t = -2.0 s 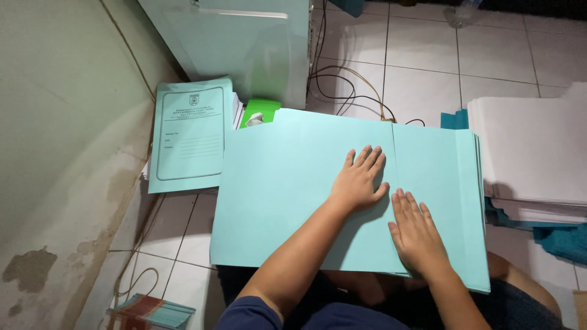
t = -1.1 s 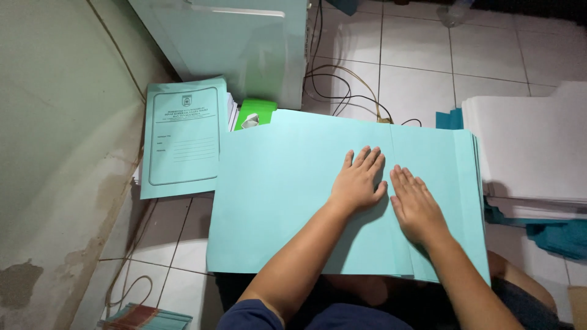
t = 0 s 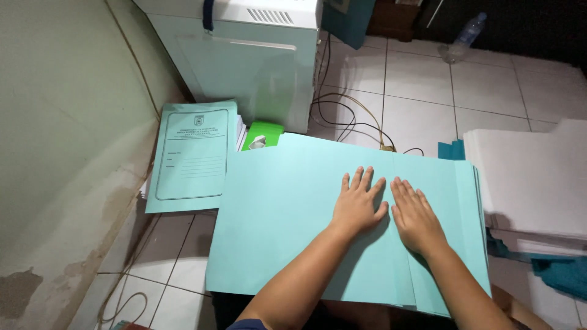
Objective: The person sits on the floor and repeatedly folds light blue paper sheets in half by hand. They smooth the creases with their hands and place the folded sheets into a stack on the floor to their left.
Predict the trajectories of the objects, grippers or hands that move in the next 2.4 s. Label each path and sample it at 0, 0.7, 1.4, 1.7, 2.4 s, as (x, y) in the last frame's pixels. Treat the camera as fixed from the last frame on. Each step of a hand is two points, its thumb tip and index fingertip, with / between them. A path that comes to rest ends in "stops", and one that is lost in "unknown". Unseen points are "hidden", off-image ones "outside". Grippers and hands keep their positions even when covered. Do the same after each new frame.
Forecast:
right hand: (392, 208)/(391, 186) (387, 178)/(389, 159) (394, 266)/(396, 238) (396, 218)/(395, 193) (409, 251)/(401, 228)

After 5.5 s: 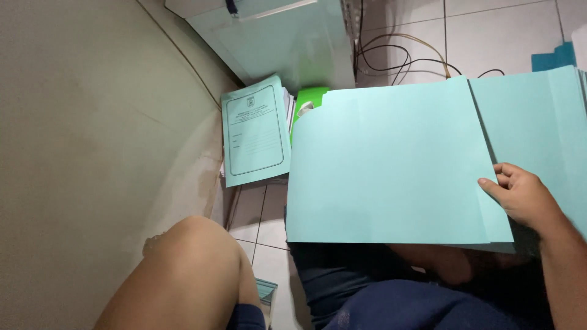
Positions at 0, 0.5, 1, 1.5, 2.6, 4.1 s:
light blue paper folder sheet: (390, 165) (386, 163) (456, 160) (405, 166) (402, 167) (420, 172)
right hand: (480, 181)/(487, 176) (482, 178)/(492, 165) (576, 158)/(572, 115) (487, 178)/(491, 160) (443, 194)/(448, 162) (444, 128)/(445, 103)

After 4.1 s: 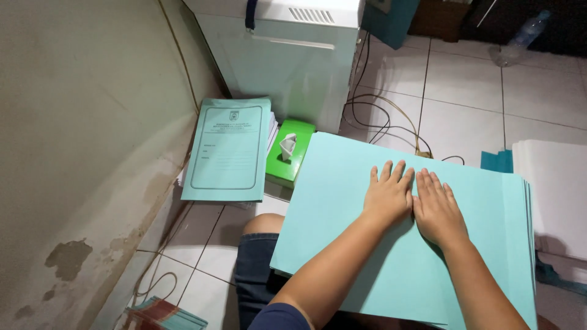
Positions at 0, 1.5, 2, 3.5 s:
left hand: (409, 189)/(412, 170) (394, 239)/(391, 211) (356, 208)/(335, 182) (372, 180)/(358, 157)
right hand: (415, 199)/(419, 177) (406, 215)/(420, 195) (404, 216)/(418, 196) (391, 200)/(404, 179)

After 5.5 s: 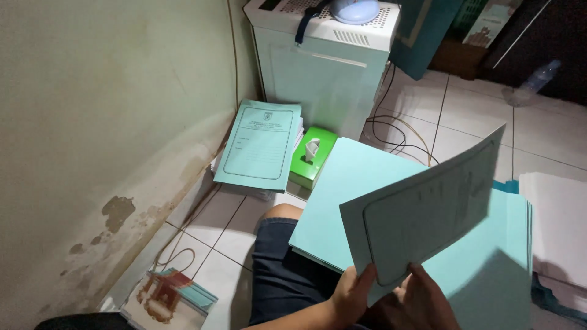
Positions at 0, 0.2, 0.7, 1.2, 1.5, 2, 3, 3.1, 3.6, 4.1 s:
light blue paper folder sheet: (424, 215) (402, 212) (359, 187) (268, 142) (264, 143) stops
light blue paper folder sheet: (463, 257) (463, 257) (463, 257) (463, 257) (463, 257) (463, 257) (401, 227) (406, 229) (404, 229) (390, 230)
left hand: (371, 262)/(388, 261) (361, 264)/(363, 274) (286, 208)/(289, 210) (220, 164)/(218, 164) (238, 180)/(221, 163) (232, 179)/(224, 166) (448, 269)/(459, 270) (448, 271)/(461, 271) (449, 269)/(458, 270) (449, 258)/(458, 261)
right hand: (414, 256)/(402, 254) (419, 267)/(431, 269) (375, 225)/(381, 230) (294, 162)/(298, 161) (289, 163)/(296, 158) (277, 164)/(294, 154) (502, 314)/(524, 302) (504, 315)/(532, 306) (502, 312)/(520, 298) (499, 308)/(499, 287)

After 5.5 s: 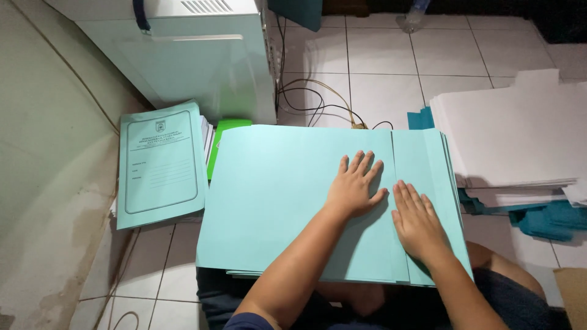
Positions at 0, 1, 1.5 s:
right hand: (391, 211)/(394, 187) (395, 254)/(398, 223) (384, 153)/(386, 135)

